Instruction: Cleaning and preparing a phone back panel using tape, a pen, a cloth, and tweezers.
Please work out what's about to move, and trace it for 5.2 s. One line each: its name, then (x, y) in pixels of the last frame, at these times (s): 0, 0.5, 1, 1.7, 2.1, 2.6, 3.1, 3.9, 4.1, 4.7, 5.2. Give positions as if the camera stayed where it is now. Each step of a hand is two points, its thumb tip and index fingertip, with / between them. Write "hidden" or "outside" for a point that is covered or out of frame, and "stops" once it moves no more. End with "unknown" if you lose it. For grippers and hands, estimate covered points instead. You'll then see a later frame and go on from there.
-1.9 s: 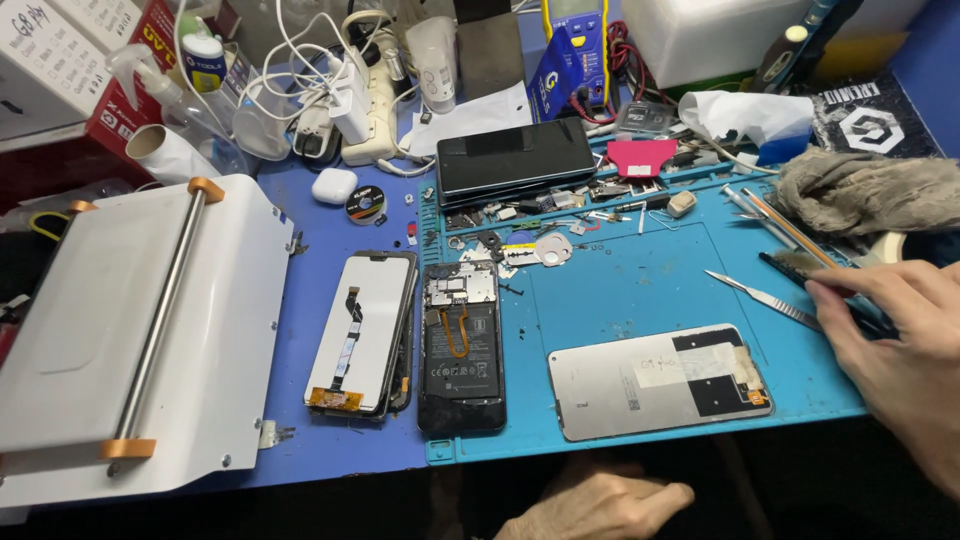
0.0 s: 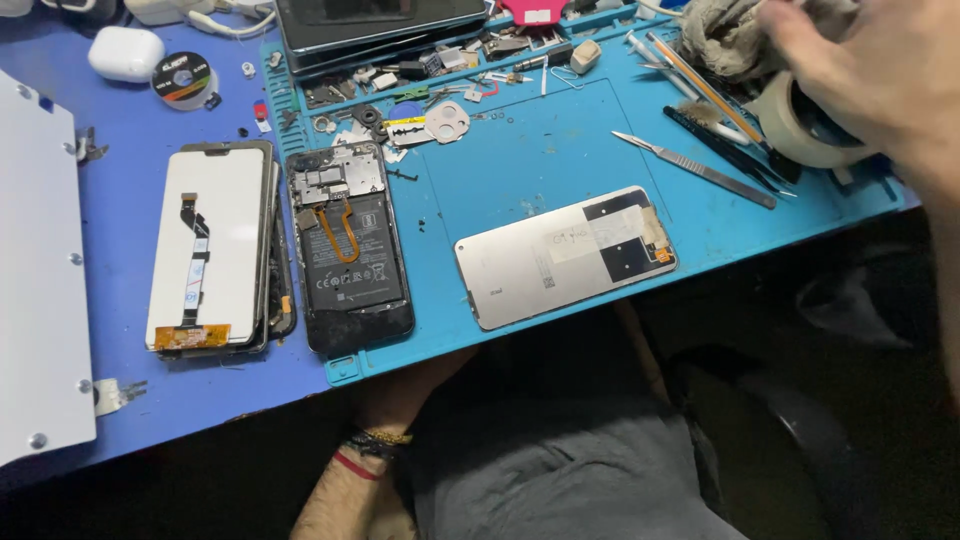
gray cleaning cloth: (735, 37) (787, 201) (831, 339) (626, 425) (639, 408) (600, 393) (649, 401) (772, 258) (709, 263) (708, 271) (693, 265)
left hand: (440, 283)/(465, 311) (420, 354)/(482, 383) (624, 489)/(641, 361) (611, 444)/(622, 415) (599, 423)/(603, 386) (597, 393)/(602, 376) (616, 404)/(609, 390) (592, 316)/(604, 297) (601, 295)/(605, 274) (592, 284)/(593, 272) (601, 282)/(593, 270)

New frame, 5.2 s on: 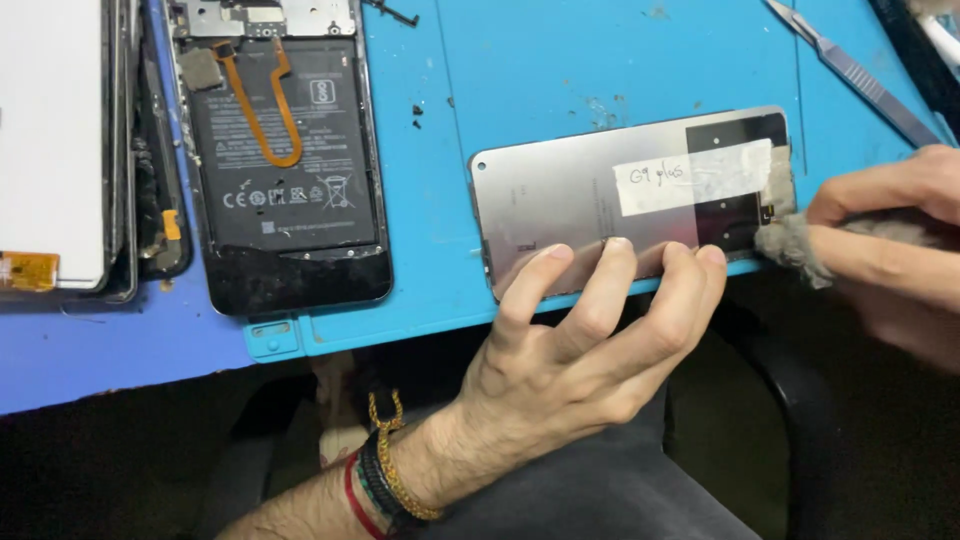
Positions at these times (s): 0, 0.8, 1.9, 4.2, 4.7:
gray cleaning cloth: (810, 245) (824, 239) (717, 272) outside outside
left hand: (703, 264)/(706, 250) (697, 278)/(718, 256) (662, 352)/(700, 303) (694, 366)/(714, 367) (732, 304)/(841, 186)
right hand: (850, 258)/(773, 247) (838, 251)/(785, 239) (745, 246)/(692, 262) outside unknown

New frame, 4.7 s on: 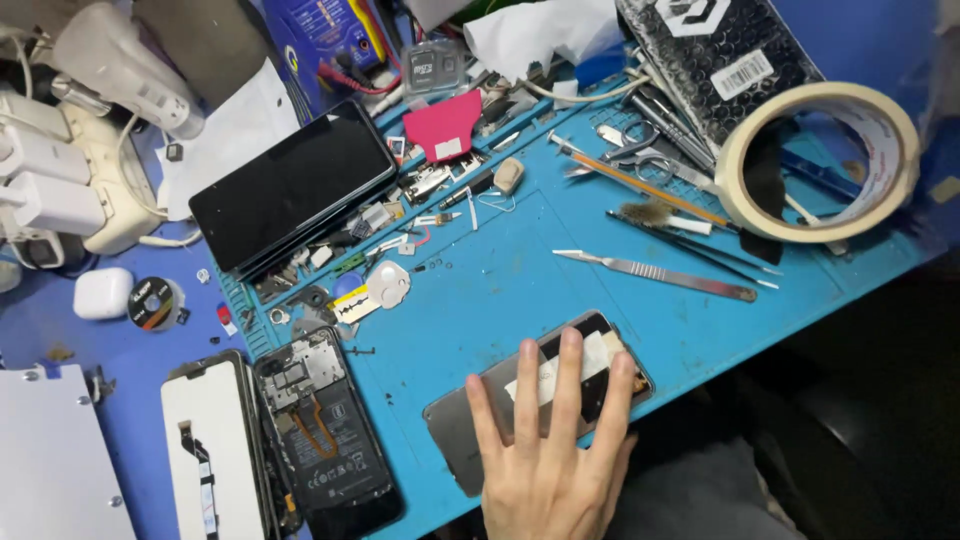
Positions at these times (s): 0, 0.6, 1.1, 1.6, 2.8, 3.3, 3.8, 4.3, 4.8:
gray cleaning cloth: (849, 311) (761, 149) stops
thin orange pen-like tool: (648, 189) (648, 189) (632, 199) (686, 119) (665, 191) stops
left hand: (639, 427)/(628, 354) (592, 448)/(620, 392) (596, 459)/(605, 425) (607, 444)/(610, 422) (617, 466)/(625, 418) (609, 467)/(621, 420) (607, 441)/(622, 408) (603, 441)/(620, 415) (604, 428)/(621, 411)

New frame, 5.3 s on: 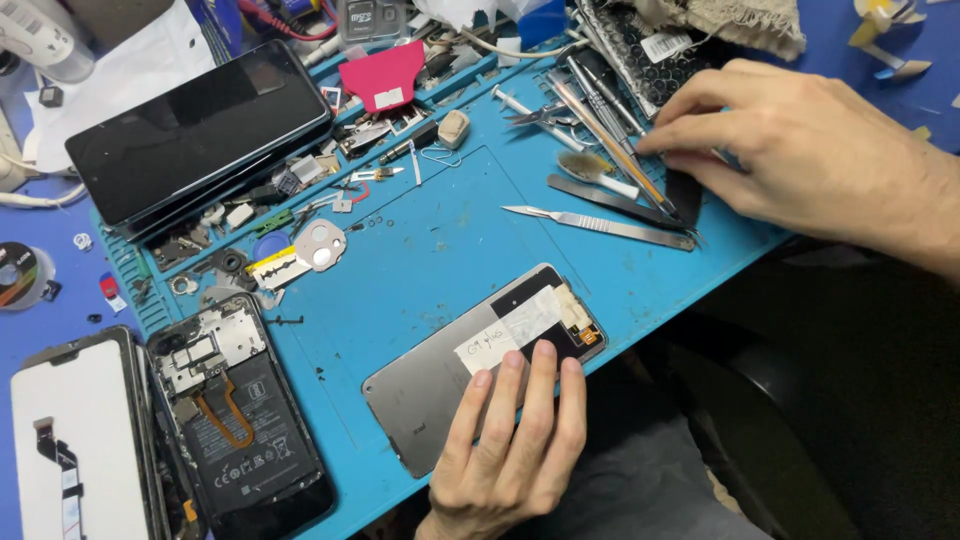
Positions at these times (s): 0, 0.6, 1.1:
right hand: (683, 156)/(651, 132) (672, 111)/(708, 117) (709, 109)/(696, 81)

